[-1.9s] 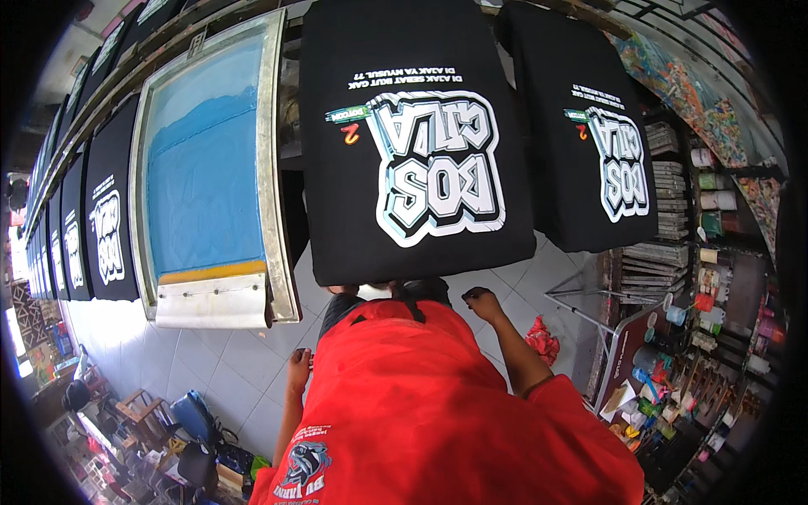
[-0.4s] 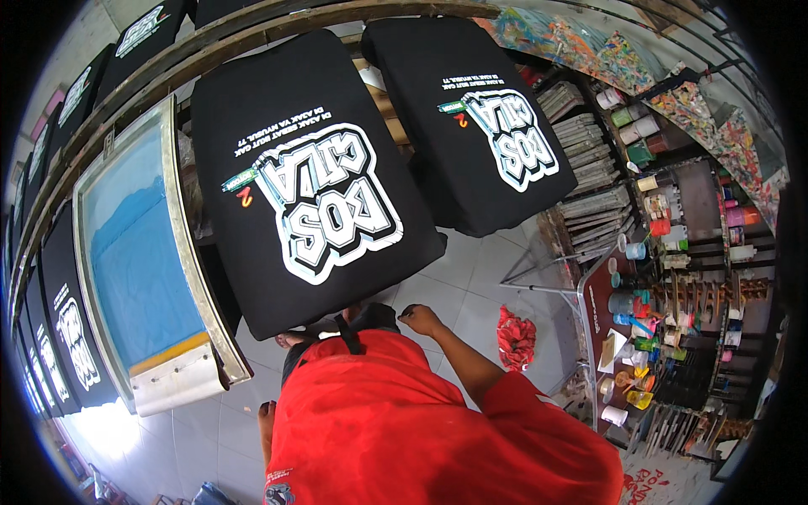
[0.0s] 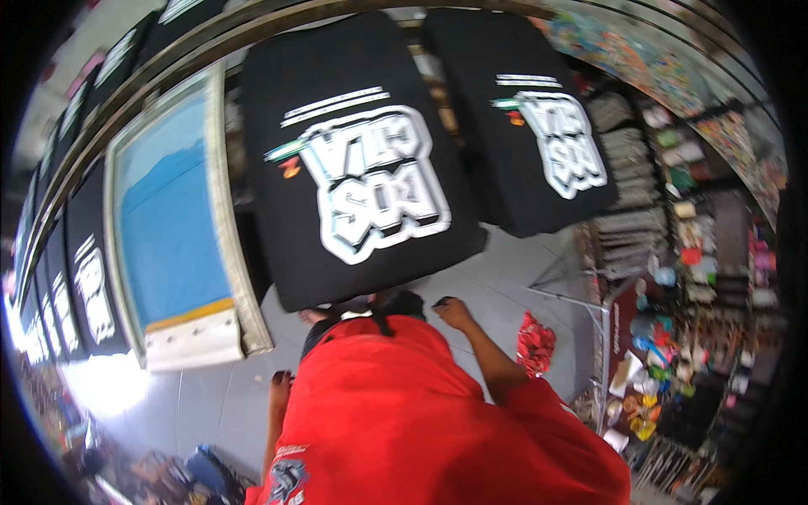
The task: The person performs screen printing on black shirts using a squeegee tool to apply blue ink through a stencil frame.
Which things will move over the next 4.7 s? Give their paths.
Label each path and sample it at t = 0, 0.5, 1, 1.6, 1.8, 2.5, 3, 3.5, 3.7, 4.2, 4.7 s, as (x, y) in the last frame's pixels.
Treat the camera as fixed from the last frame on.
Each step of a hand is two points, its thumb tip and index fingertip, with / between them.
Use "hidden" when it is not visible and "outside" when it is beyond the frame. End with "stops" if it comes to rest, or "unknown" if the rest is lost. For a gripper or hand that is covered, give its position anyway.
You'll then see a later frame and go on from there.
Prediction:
aluminium squeegee with yellow blade: (192, 338) (192, 338) (192, 338) (195, 338) (190, 339) (169, 331) (160, 315) (158, 194) (159, 213) (170, 321) (173, 331)
left hand: (287, 371)/(290, 371) (281, 382)/(284, 384) (157, 387)/(156, 380) (143, 334)/(150, 333) (145, 334)/(153, 334) (137, 340)/(129, 331) (139, 328)/(134, 319) (131, 223)/(129, 210) (130, 239)/(128, 230) (146, 334)/(143, 327) (150, 344)/(143, 330)
right hand: (431, 308)/(435, 308) (420, 311)/(424, 309) (281, 377)/(280, 357) (256, 354)/(239, 329) (250, 355)/(234, 331) (223, 338)/(217, 310) (218, 302)/(214, 293) (199, 172)/(193, 164) (201, 194)/(198, 183) (220, 313)/(220, 304) (237, 325)/(223, 313)

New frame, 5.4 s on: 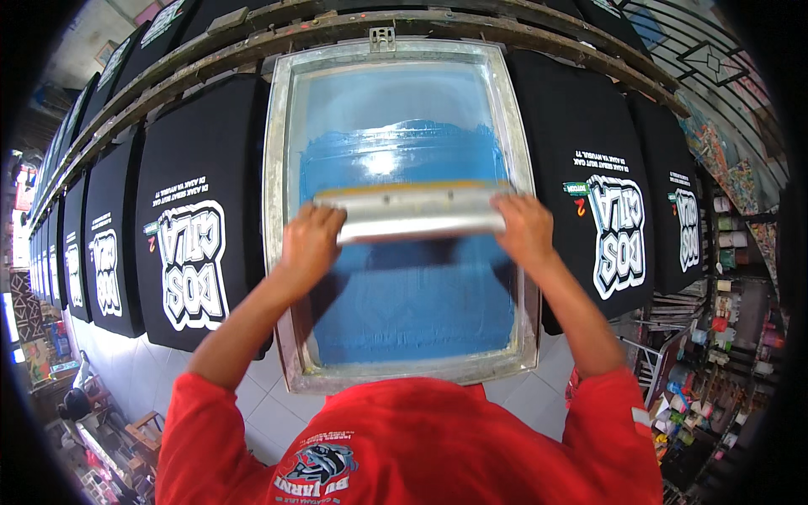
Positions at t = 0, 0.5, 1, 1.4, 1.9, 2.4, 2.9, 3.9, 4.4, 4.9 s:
metal screen printing frame with blue mesh: (400, 208) (400, 208) (400, 208) (400, 208) (400, 208) (400, 208) (400, 208) (349, 219) (200, 247) (206, 240)
aluminium squeegee with yellow blade: (414, 212) (428, 281) (418, 340) (414, 247) (415, 158) (421, 343) (419, 342) (205, 355) stops
left hand: (333, 238)/(341, 215) (332, 319)/(334, 302) (339, 361)/(347, 349) (329, 269)/(336, 245) (319, 189)/(316, 170) (346, 377)/(350, 368) (367, 390)/(358, 368) (220, 342)/(229, 336) (140, 338)/(150, 337) (144, 329)/(152, 330)
right hand: (502, 222)/(495, 203) (520, 299)/(526, 286) (500, 342)/(500, 333) (503, 247)/(499, 231) (506, 185)/(519, 168) (497, 362)/(498, 351) (480, 376)/(496, 354) (514, 349)/(506, 343) (292, 365)/(303, 368) (293, 356)/(305, 353)

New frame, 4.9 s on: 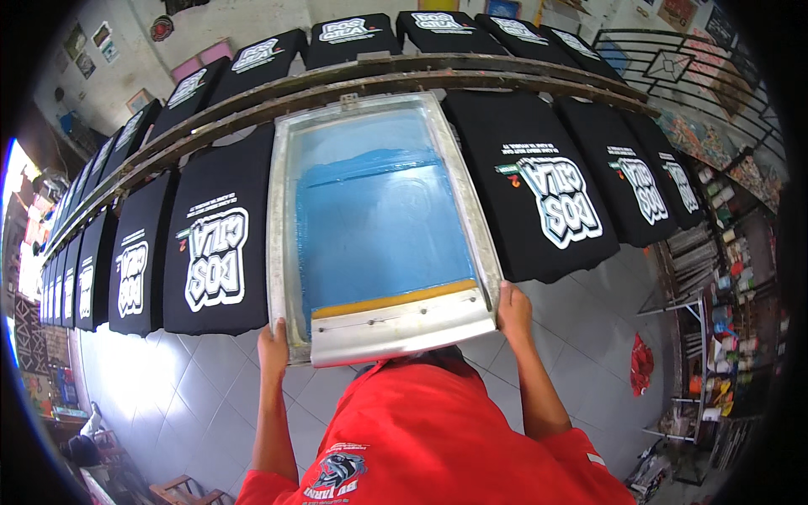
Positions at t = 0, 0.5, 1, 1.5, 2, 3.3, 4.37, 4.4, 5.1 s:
metal screen printing frame with blue mesh: (376, 221) (374, 212) (376, 213) (377, 211) (381, 202) stops
left hand: (279, 319)/(282, 327) (282, 302)/(283, 310) (281, 302)/(284, 309) (232, 323)/(232, 327) (405, 411)/(407, 418) (437, 392)/(440, 403) (442, 385)/(439, 393) (441, 385)/(438, 393) (424, 395)/(423, 399)
right hand: (504, 282)/(499, 292) (503, 268)/(499, 279) (501, 266)/(494, 281) (487, 295)/(478, 293) (548, 347)/(550, 353) (532, 335)/(535, 337) (538, 337)/(540, 339) (538, 336)/(540, 339) (534, 330)/(534, 334)

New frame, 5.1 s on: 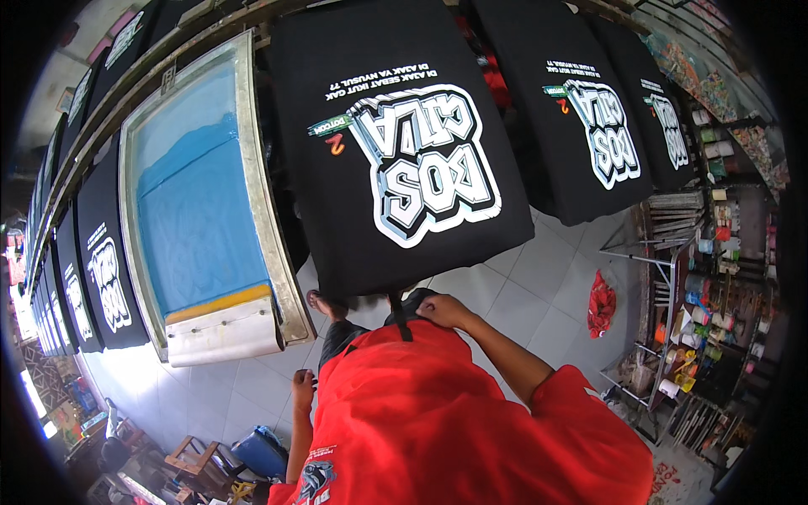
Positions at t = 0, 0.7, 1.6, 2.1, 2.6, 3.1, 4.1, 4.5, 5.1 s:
metal screen printing frame with blue mesh: (198, 205) (206, 212) (215, 200) stops
aluminium squeegee with yellow blade: (222, 330) (222, 330) (216, 328) (196, 324) (183, 255) (188, 180) (221, 306) (233, 309) (193, 157)
left hand: (309, 369)/(311, 372) (150, 345)/(155, 336) (170, 320)/(167, 313) (165, 328)/(158, 319) (143, 281)/(139, 272) (147, 216)/(144, 207) (166, 338)/(163, 324) (175, 331)/(173, 321) (137, 196)/(137, 191)
right hand: (417, 312)/(422, 313) (321, 298)/(334, 283) (282, 342)/(271, 316) (263, 332)/(253, 303) (243, 239)/(232, 225) (228, 161)/(224, 149) (268, 313)/(252, 299) (267, 307)/(254, 299) (218, 149)/(222, 134)

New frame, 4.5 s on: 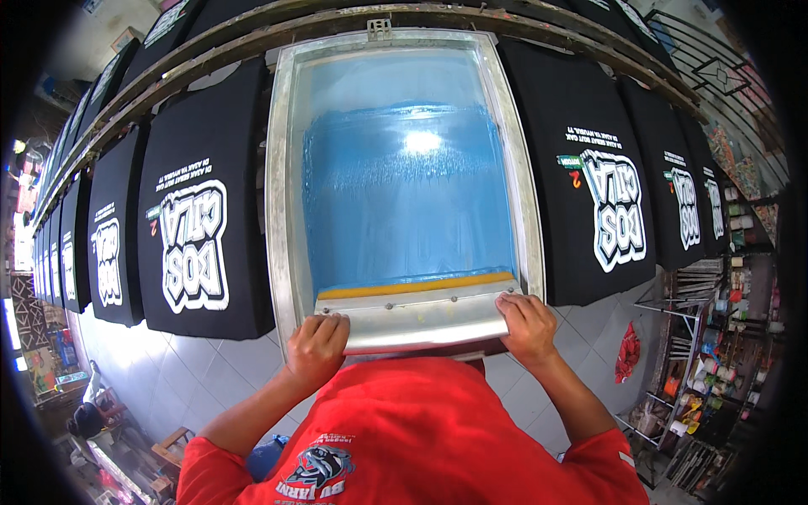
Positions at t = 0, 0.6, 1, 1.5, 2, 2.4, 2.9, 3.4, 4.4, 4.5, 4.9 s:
metal screen printing frame with blue mesh: (401, 187) (401, 187) (401, 187) (401, 187) (401, 187) (401, 187) (401, 187) (402, 186) (206, 225) (205, 222) (216, 213)
aluminium squeegee with yellow blade: (420, 313) (407, 128) (428, 303) (419, 302) (408, 125) (429, 249) (425, 319) (193, 346) stops
left hand: (337, 334)/(343, 319) (323, 139)/(323, 132) (327, 333)/(333, 317) (336, 320)/(343, 303) (332, 139)/(325, 130) (322, 281)/(327, 269) (366, 368)/(360, 348) (289, 302)/(288, 309) (140, 317)/(146, 322) (138, 313)/(145, 318) (144, 305)/(151, 312)
right hand: (507, 312)/(503, 302) (482, 137)/(489, 124) (521, 311)/(519, 294) (508, 296)/(502, 285) (478, 130)/(489, 119) (522, 260)/(526, 245) (492, 346)/(502, 330) (538, 282)/(531, 283) (295, 327)/(313, 325) (290, 321)/(310, 320) (308, 313)/(324, 315)

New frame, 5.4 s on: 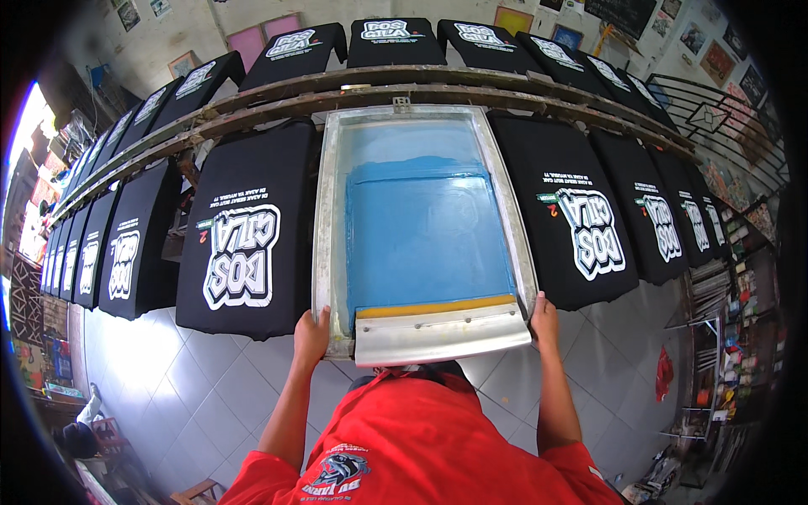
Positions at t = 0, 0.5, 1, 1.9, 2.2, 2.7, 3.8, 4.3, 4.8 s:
aluminium squeegee with yellow blade: (439, 332) (439, 332) (437, 331) (426, 180) (423, 193) (440, 299) (433, 341) (435, 340) (435, 333)
left hand: (326, 308)/(319, 317) (311, 319)/(306, 319) (327, 324)/(324, 322) (362, 201)/(366, 183) (366, 204)/(367, 193) (367, 310)/(361, 304) (366, 364)/(372, 351) (366, 360)/(373, 346) (365, 352)/(374, 336)
right hand: (541, 292)/(533, 303) (530, 308)/(536, 299) (509, 345)/(504, 327) (491, 184)/(488, 173) (482, 194)/(480, 183) (505, 297)/(511, 287) (509, 343)/(505, 333) (511, 341)/(505, 331) (508, 331)/(506, 321)

